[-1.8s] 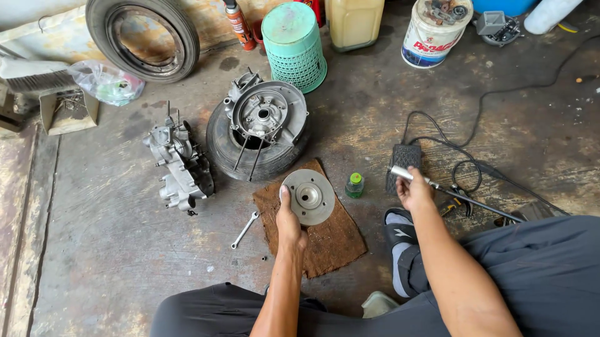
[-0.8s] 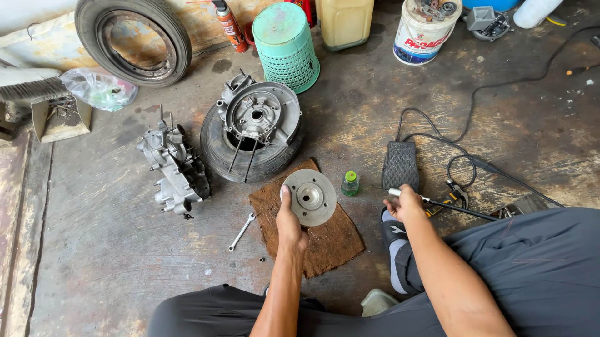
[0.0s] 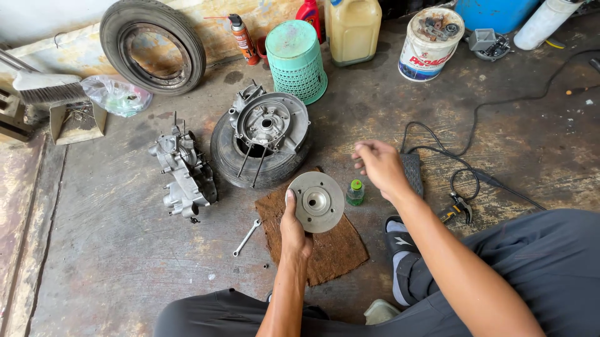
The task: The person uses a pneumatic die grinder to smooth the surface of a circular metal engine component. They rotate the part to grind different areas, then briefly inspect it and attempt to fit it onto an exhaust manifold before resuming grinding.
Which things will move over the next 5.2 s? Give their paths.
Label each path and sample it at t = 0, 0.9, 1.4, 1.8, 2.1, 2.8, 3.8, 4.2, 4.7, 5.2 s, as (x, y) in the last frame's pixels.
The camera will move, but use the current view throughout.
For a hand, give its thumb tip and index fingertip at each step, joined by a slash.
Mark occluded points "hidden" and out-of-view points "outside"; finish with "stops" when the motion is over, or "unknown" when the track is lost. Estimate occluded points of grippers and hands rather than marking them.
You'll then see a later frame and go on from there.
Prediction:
round finned metal cylinder head: (315, 201) (318, 201) (318, 198) (316, 199) (317, 196) (312, 201) (377, 187) (369, 194) (354, 196) (336, 197)
left hand: (287, 192)/(302, 195) (286, 195)/(308, 191) (286, 193)/(307, 189) (284, 194)/(305, 190) (281, 191)/(305, 186) (267, 190)/(298, 192) (330, 171)/(365, 166) (323, 178)/(357, 173) (307, 182)/(341, 175) (290, 184)/(323, 177)
right hand: (358, 148)/(356, 146) (335, 176)/(333, 168) (334, 178)/(330, 172) (332, 178)/(327, 173) (334, 175)/(328, 171) (333, 176)/(327, 170) (415, 167)/(402, 157) (406, 176)/(395, 165) (385, 178)/(378, 166) (365, 180)/(360, 168)

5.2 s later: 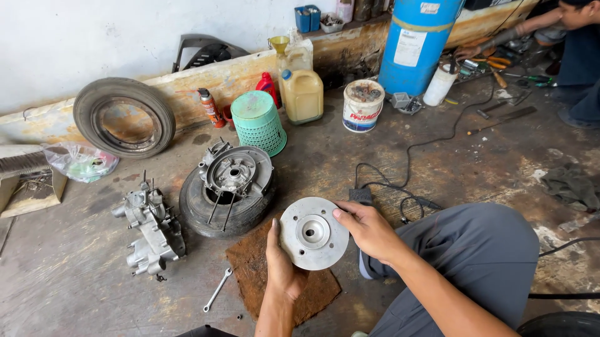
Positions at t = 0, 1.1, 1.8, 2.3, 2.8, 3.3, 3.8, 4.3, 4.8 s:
round finned metal cylinder head: (313, 233) (247, 268) (195, 265) (249, 249) (252, 253) (256, 258) (263, 262) (268, 273) (274, 264)
left hand: (271, 224)/(300, 216) (209, 277)/(226, 259) (156, 287)/(173, 265) (263, 254)/(240, 254) (217, 251)/(239, 251) (222, 256)/(240, 263) (238, 256)/(256, 268) (247, 251)/(254, 273) (242, 259)/(253, 263)
right hand: (338, 215)/(332, 205) (251, 226)/(246, 229) (284, 175)/(277, 177) (279, 204)/(277, 198) (274, 220)/(271, 218) (262, 238)/(266, 233) (262, 287)/(263, 237) (267, 267)/(263, 251) (283, 240)/(280, 243)

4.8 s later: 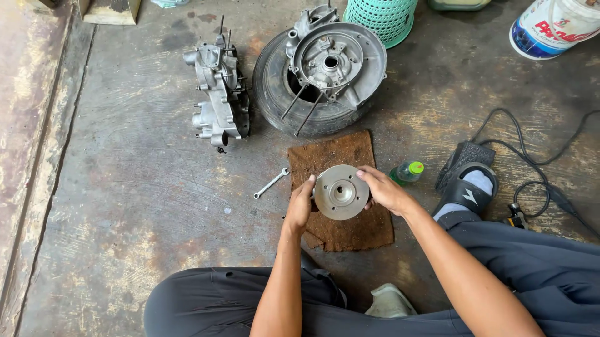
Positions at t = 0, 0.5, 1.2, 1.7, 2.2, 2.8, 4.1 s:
round finned metal cylinder head: (341, 192) (334, 186) (319, 181) (315, 186) (301, 186) (313, 174) (299, 128)
left hand: (310, 176)/(318, 182) (314, 167)/(318, 152) (333, 205)/(300, 156) (308, 185)/(282, 171) (293, 183)/(274, 173) (338, 191)/(285, 178) (248, 100)/(215, 100)
right hand: (360, 171)/(354, 171) (351, 166)/(346, 171) (336, 166)/(316, 169) (333, 168)/(321, 175) (318, 168)/(307, 173) (310, 176)/(318, 152) (321, 108)/(310, 114)

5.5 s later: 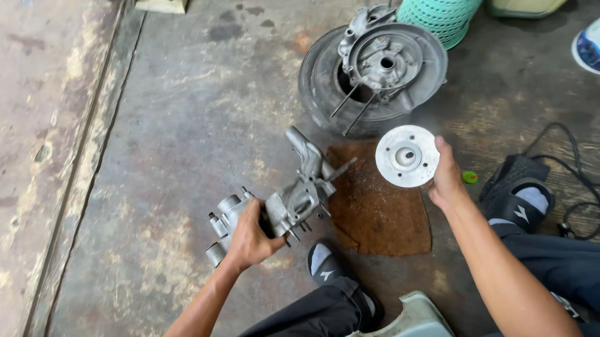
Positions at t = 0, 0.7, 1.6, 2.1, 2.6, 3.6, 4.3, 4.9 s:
round finned metal cylinder head: (407, 156) (430, 157) (451, 176) (460, 183) (432, 209) (415, 210) stops
grey crankcase half with tubular arm: (277, 206) (314, 210) (332, 209) (329, 200) (322, 203) (329, 205) (323, 205) (324, 203)
left hand: (290, 236)/(269, 209) (316, 244)/(304, 212) (333, 241)/(326, 208) (320, 229)/(314, 199) (312, 230)/(303, 201) (363, 197)/(355, 187) stops
right hand: (441, 134)/(423, 142) (461, 132)/(450, 145) (484, 156)/(470, 164) (489, 165)/(478, 178) (448, 200)/(445, 212) (423, 204)/(426, 214) (418, 205)/(423, 214) (413, 209)/(424, 214)

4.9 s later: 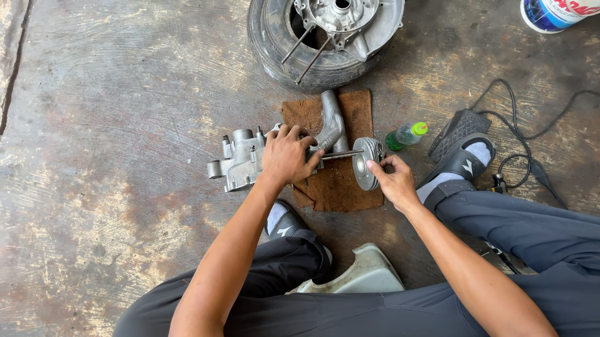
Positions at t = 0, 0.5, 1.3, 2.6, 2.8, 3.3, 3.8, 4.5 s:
grey crankcase half with tubular arm: (277, 157) (278, 155) (275, 155) (284, 152) (283, 151) (283, 152) (281, 152) (289, 151)
right hand: (369, 165)/(379, 170) (366, 163)/(376, 135) (364, 168)/(372, 139) (361, 164)/(365, 139) (359, 165)/(362, 137) (359, 164)/(362, 138) (357, 165)/(360, 138) (354, 167)/(362, 137)

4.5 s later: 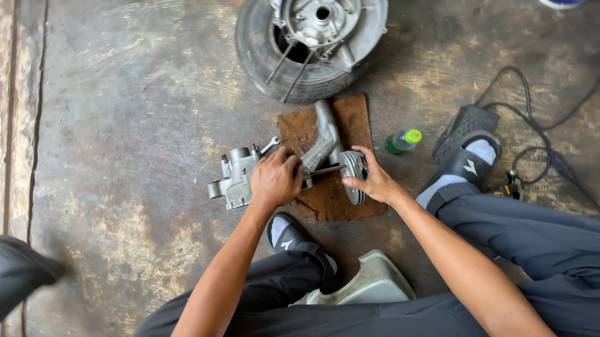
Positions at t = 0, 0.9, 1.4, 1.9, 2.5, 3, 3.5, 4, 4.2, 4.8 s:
round finned metal cylinder head: (354, 177) (352, 179) (372, 174) (379, 179) (392, 175) (392, 155) (368, 154) (328, 166) (324, 165) (323, 162)
grey crankcase half with tubular arm: (275, 172) (280, 167) (272, 169) (268, 173) (261, 185) (270, 175) (245, 194) (193, 187) (191, 178) (192, 169)
left hand: (301, 167)/(295, 165) (295, 169)/(290, 167) (293, 168)/(289, 167) (295, 169)/(288, 163) (303, 162)/(297, 154) (283, 195)/(271, 157) (251, 205)/(246, 175) (208, 194)/(182, 173) (204, 183)/(181, 163) (205, 170)/(179, 152)
right hand: (344, 182)/(352, 148) (338, 186)/(346, 154) (363, 176)/(370, 148) (384, 175)/(374, 144) (416, 147)/(381, 151) (416, 139)/(387, 126) (391, 135)/(366, 135) (350, 141)/(329, 143) (345, 137)/(326, 139) (348, 135)/(327, 137)

